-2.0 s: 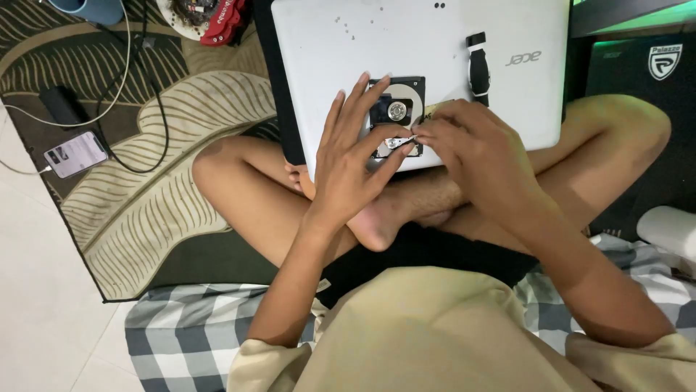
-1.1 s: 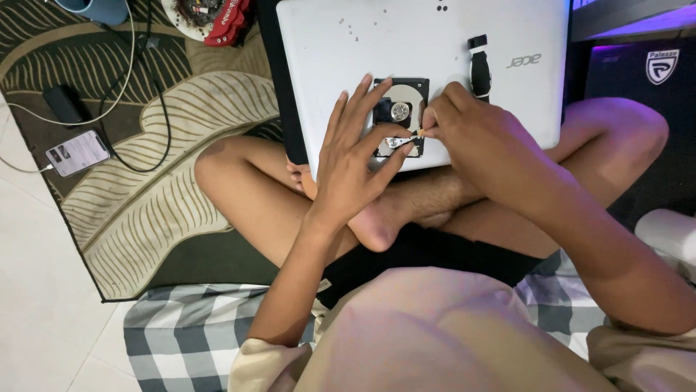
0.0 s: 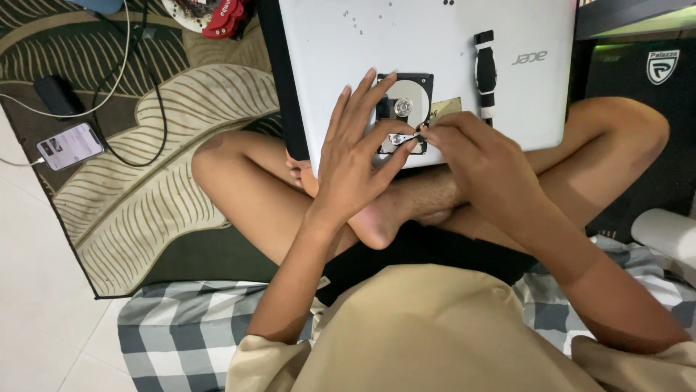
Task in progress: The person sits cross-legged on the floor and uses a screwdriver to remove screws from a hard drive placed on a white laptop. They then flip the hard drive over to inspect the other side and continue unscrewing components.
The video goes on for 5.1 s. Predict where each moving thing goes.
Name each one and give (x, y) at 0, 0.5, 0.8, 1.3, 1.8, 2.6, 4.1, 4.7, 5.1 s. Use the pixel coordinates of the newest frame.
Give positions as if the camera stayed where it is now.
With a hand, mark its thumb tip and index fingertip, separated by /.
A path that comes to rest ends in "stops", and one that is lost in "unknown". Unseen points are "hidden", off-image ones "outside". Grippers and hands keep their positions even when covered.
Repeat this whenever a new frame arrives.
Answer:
left hand: (413, 139)/(410, 134) (414, 139)/(411, 134) (414, 138)/(411, 133) (415, 139)/(411, 133) (417, 140)/(410, 134) (414, 134)/(413, 130) (413, 122)/(414, 109) stops
right hand: (441, 144)/(429, 134) (450, 143)/(429, 130) (457, 148)/(426, 130) (423, 199)/(430, 134) (415, 195)/(428, 133) (450, 155)/(430, 131) (454, 149)/(437, 122) (453, 148)/(439, 121) (459, 156)/(430, 126)

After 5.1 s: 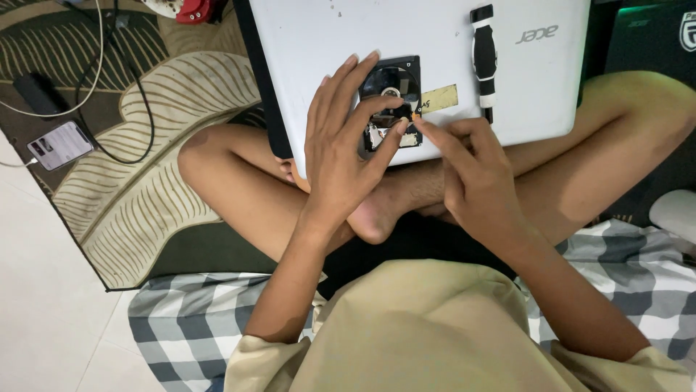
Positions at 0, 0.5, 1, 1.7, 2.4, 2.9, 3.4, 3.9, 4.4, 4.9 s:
black and white screwdriver: (484, 56) (484, 56) (484, 56) outside outside outside outside outside outside outside
left hand: (402, 120)/(402, 103) (402, 120)/(402, 103) (402, 120)/(403, 104) (402, 124)/(405, 103) (404, 125)/(406, 104) (400, 123)/(400, 95) (398, 123)/(400, 100) (425, 88)/(417, 67) (461, 33)/(458, 28) (460, 38)/(459, 12)
right hand: (456, 152)/(421, 121) (449, 144)/(431, 116) (460, 131)/(458, 111) outside outside outside outside outside outside outside

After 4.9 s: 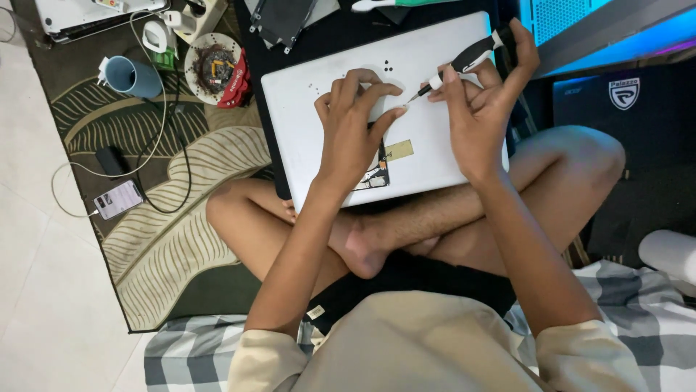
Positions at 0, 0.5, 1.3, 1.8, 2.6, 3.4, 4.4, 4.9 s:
black and white screwdriver: (468, 60) (490, 81) (553, 249) (518, 265) (480, 147) (446, 135) (410, 187) (424, 235)
tiny silver screw: (406, 105) (409, 145) (417, 238) (405, 243) hidden hidden hidden hidden
left hand: (403, 108)/(400, 92) (408, 108)/(405, 106) (409, 227)/(388, 194) (401, 229)/(371, 212) (377, 179)/(369, 159) (374, 169)/(358, 145) (375, 201)/(360, 158) (387, 259)/(372, 226)
right hand: (451, 71)/(512, 34) (472, 90)/(539, 54) (480, 261)/(464, 243) (469, 268)/(452, 237) (453, 156)/(549, 117) (432, 145)/(493, 114) (379, 193)/(380, 185) (391, 253)/(393, 244)

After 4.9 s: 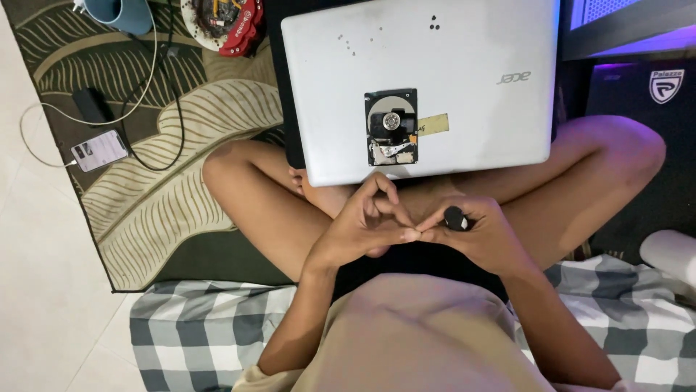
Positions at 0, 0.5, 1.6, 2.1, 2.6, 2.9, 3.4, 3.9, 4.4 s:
black and white screwdriver: (457, 219) (452, 220) (449, 129) (434, 133) (435, 124) (444, 121) (497, 130) (467, 181) (463, 182)
left hand: (413, 241)/(398, 204) (411, 226)/(393, 199) (403, 135)/(394, 96) (398, 134)/(389, 95) (397, 134)/(388, 97) (397, 134)/(388, 97) (400, 137)/(406, 136) stops
right hand: (415, 235)/(419, 225) (420, 219)/(420, 211) (422, 137)/(422, 134) (422, 141)/(416, 132) (412, 135)/(413, 126) (416, 129)/(419, 124) (503, 120)/(505, 115) (456, 190)/(473, 169) (450, 188)/(469, 170)

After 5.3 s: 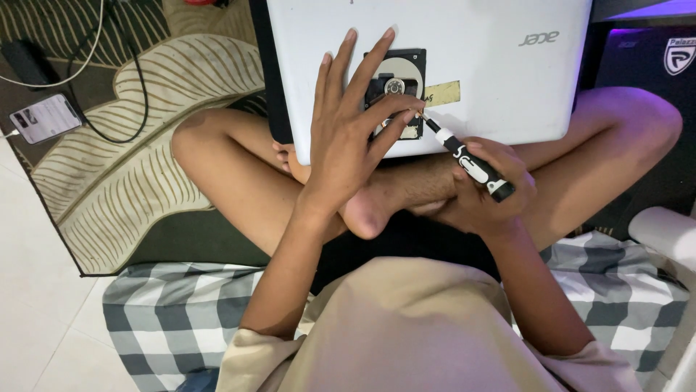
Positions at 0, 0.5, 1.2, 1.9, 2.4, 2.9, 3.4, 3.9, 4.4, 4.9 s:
black and white screwdriver: (471, 163) (476, 161) (474, 161) (486, 149) (510, 125) (458, 108) (454, 103) (458, 101) (442, 116) (494, 116)
left hand: (412, 107)/(420, 107) (412, 108)/(420, 107) (411, 108)/(420, 107) (410, 107)/(423, 104) (410, 108)/(419, 106) (407, 111)/(412, 95) (407, 110)/(408, 97) (406, 111)/(405, 96) (403, 111)/(405, 96) (405, 111)/(412, 114)
right hand: (456, 168)/(474, 149) (459, 168)/(482, 148) (458, 168)/(480, 149) (477, 152)/(494, 135) (510, 127)/(514, 114) (449, 107)/(438, 84) (433, 108)/(435, 93) (431, 106)/(433, 93) (440, 120)/(429, 105) (481, 103)/(464, 109)

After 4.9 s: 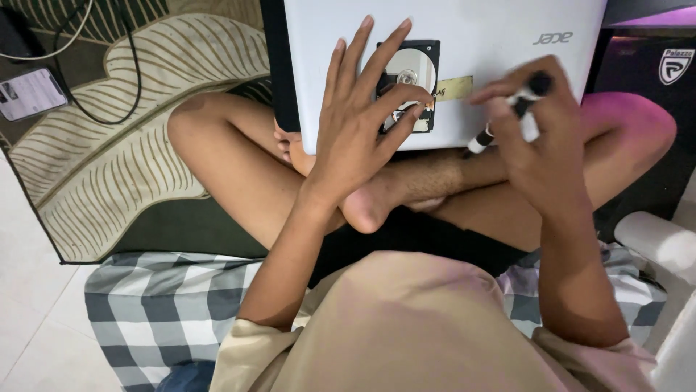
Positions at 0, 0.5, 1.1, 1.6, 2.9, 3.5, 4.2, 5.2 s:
black and white screwdriver: (511, 111) (492, 170) (487, 164) (485, 162) (505, 125) (508, 128) (496, 125) (486, 110)
right hand: (500, 97)/(480, 103) (473, 175)/(485, 152) (462, 169)/(479, 147) (462, 167)/(481, 148) (477, 120)/(488, 105) (481, 123)/(490, 106) (461, 121)/(478, 104) (444, 115)/(467, 92)

